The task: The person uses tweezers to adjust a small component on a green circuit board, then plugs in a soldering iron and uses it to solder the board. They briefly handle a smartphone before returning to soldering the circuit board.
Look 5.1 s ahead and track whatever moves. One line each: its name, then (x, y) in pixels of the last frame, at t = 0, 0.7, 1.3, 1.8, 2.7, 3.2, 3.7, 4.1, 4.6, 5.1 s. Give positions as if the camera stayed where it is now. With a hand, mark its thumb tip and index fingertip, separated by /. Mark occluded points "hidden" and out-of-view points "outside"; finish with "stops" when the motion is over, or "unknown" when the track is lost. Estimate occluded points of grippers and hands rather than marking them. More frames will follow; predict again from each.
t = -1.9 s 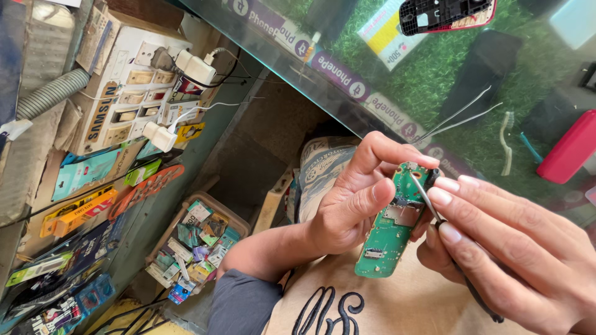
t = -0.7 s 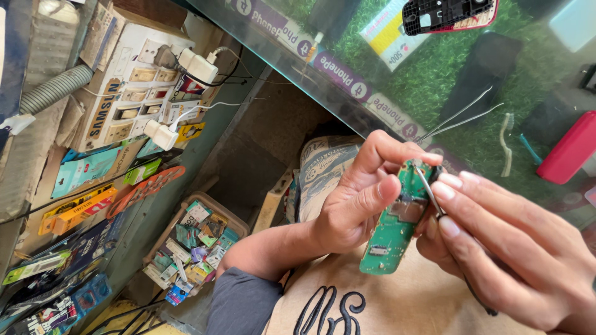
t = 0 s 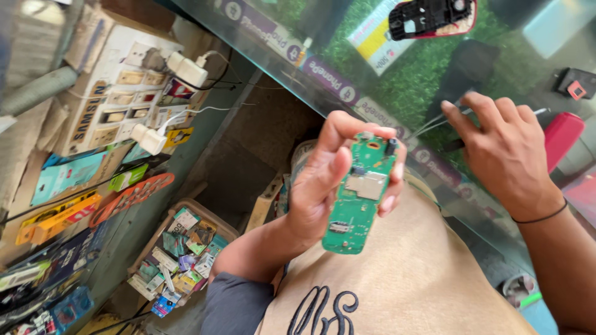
green circuit board: (360, 194) (386, 210) (398, 222) (402, 228) (405, 228) (411, 244) (405, 236) (398, 230) (398, 231) (404, 235)
black-handled screwdriver: (453, 145) (494, 182) (544, 206) (537, 206) (536, 216) (538, 205) (557, 156) (542, 215) (480, 262) (477, 258)
metal tweezers: (445, 118) (553, 232) (546, 206) (545, 207) (546, 223) (546, 209) (547, 158) (530, 172) (502, 239) (493, 236)
left hand: (335, 154)/(371, 153) (365, 171)/(399, 166) (386, 189)/(414, 174) (390, 194)/(416, 182) (395, 194)/(419, 181) (396, 200)/(418, 184) (385, 209)/(408, 183) (377, 210)/(399, 178) (375, 208)/(400, 173) (376, 206)/(399, 172)
right hand: (471, 137)/(446, 109) (583, 206)/(579, 224) (491, 168)/(503, 165) (484, 178)/(515, 164) (485, 189)/(500, 181) (495, 182)/(529, 162) (546, 154)/(536, 150) (500, 194)/(491, 167) (431, 220)/(461, 213) (428, 231)/(448, 215)

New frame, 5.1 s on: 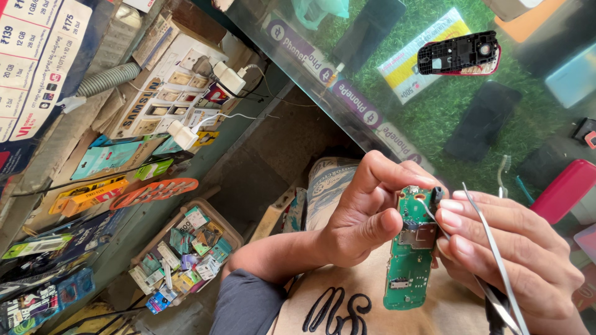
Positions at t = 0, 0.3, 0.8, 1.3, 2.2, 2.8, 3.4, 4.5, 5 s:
green circuit board: (412, 248) (410, 244) (401, 231) (393, 222) (395, 219) (401, 218) (404, 220) (405, 227) (406, 229)
black-handled screwdriver: (480, 281) (471, 273) (456, 257) (443, 247) (444, 244) (450, 244) (452, 248) (455, 258) (456, 261)
metal tweezers: (496, 261) (490, 256) (474, 243) (460, 239) (461, 237) (467, 238) (471, 240) (472, 249) (475, 253)
left hand: (389, 216)/(413, 190) (389, 213)/(411, 186) (373, 193)/(395, 184) (365, 180)/(388, 177) (370, 175)/(396, 173) (375, 177)/(399, 175) (381, 182)/(405, 177) (384, 195)/(410, 179) (386, 196)/(412, 184)
right hand: (435, 251)/(455, 236) (430, 239)/(450, 226) (419, 222)/(433, 203) (416, 204)/(420, 192) (418, 211)/(421, 190) (421, 214)/(429, 191) (423, 220)/(432, 196) (424, 230)/(433, 211) (424, 235)/(435, 216)

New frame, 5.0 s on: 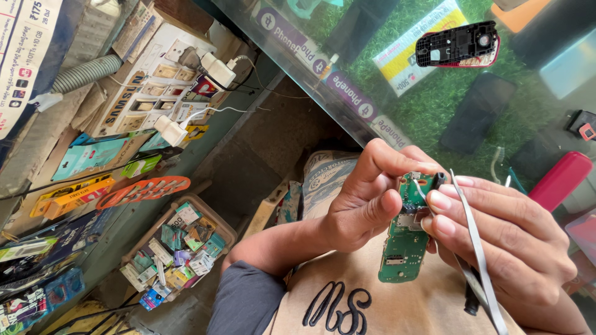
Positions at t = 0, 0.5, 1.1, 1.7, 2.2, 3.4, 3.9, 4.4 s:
black-handled screwdriver: (459, 260) (468, 268) (470, 269) (469, 269) (467, 272) (467, 274) (467, 274) (471, 277)
metal tweezers: (478, 251) (488, 255) (489, 256) (487, 257) (486, 258) (485, 260) (485, 260) (491, 260)
left hand: (387, 195)/(414, 182) (388, 198)/(420, 179) (393, 198)/(422, 179) (392, 201)/(422, 179) (392, 204)/(424, 183) (396, 210)/(431, 185) stops
right hand: (425, 233)/(438, 214) (432, 236)/(448, 218) (436, 235)/(449, 219) (436, 234)/(450, 220) (437, 238)/(449, 221) (435, 238)/(447, 224) (435, 236)/(448, 222) (437, 238)/(454, 224)

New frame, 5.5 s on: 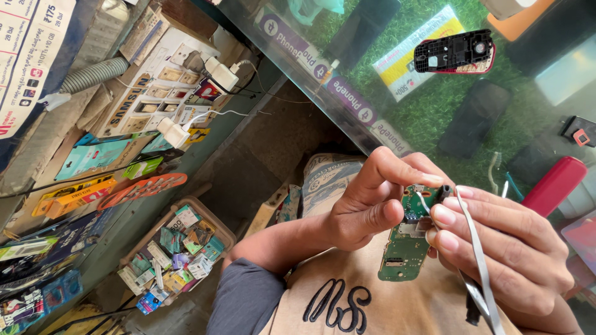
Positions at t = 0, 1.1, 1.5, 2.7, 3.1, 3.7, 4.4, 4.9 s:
green circuit board: (409, 234) (412, 228) (411, 227) (400, 210) (391, 197) (382, 151) (380, 117) (378, 119)
black-handled screwdriver: (462, 274) (465, 269) (466, 269) (450, 162) (452, 147) (440, 129) (407, 106) (402, 102)
metal tweezers: (481, 261) (482, 258) (482, 257) (445, 138) (444, 131) (427, 116) (437, 124) (437, 124)
left hand: (392, 208)/(420, 189) (393, 202)/(424, 182) (391, 199)/(424, 181) (377, 175)/(407, 167) (367, 161)/(397, 155) (364, 123)/(386, 108) (378, 125)/(374, 100) (382, 126)/(363, 95)
right hand: (431, 239)/(442, 223) (433, 235)/(442, 220) (433, 237)/(443, 217) (443, 160)/(461, 166) (444, 148)/(465, 155) (428, 144)/(436, 115) (398, 121)/(415, 96) (393, 118)/(411, 91)

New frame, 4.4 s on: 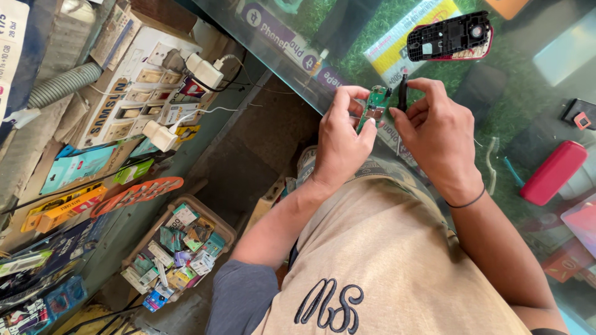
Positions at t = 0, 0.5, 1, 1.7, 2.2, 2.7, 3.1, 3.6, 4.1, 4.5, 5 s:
left hand: (372, 116)/(367, 91) (377, 117)/(356, 86) (375, 113)/(353, 84) (370, 112)/(348, 93) (362, 108)/(344, 95) (354, 106)/(341, 95) (354, 110)/(341, 98) (359, 117)/(345, 101) (358, 120)/(344, 103) (371, 138)/(356, 130) outside
right hand: (393, 112)/(410, 85) (388, 108)/(405, 80) (384, 116)/(401, 85) (396, 122)/(409, 112) (409, 123)/(411, 121) (409, 119)/(412, 120) (411, 118)/(413, 118) (419, 118)/(421, 119) (417, 121)/(419, 121) (415, 154)/(418, 154) outside

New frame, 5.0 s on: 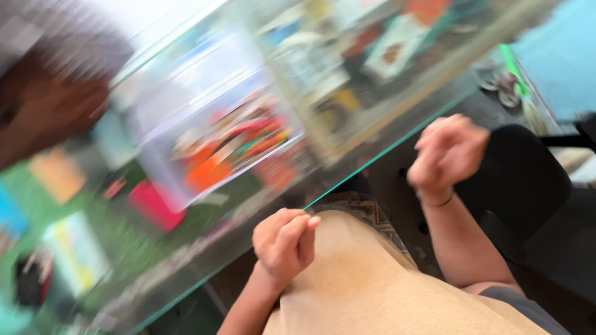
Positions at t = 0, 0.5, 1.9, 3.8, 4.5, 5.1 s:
wooden drawer: hidden (565, 17) outside stops
red and white printed bag: hidden hidden (592, 13) (582, 20) (582, 29) (583, 36)
left hand: (315, 212)/(306, 214) (465, 97)/(465, 63) (447, 101)/(448, 71) stops
right hand: (440, 133)/(444, 131) (544, 28)/(544, 28) (534, 68)/(554, 32) outside unknown

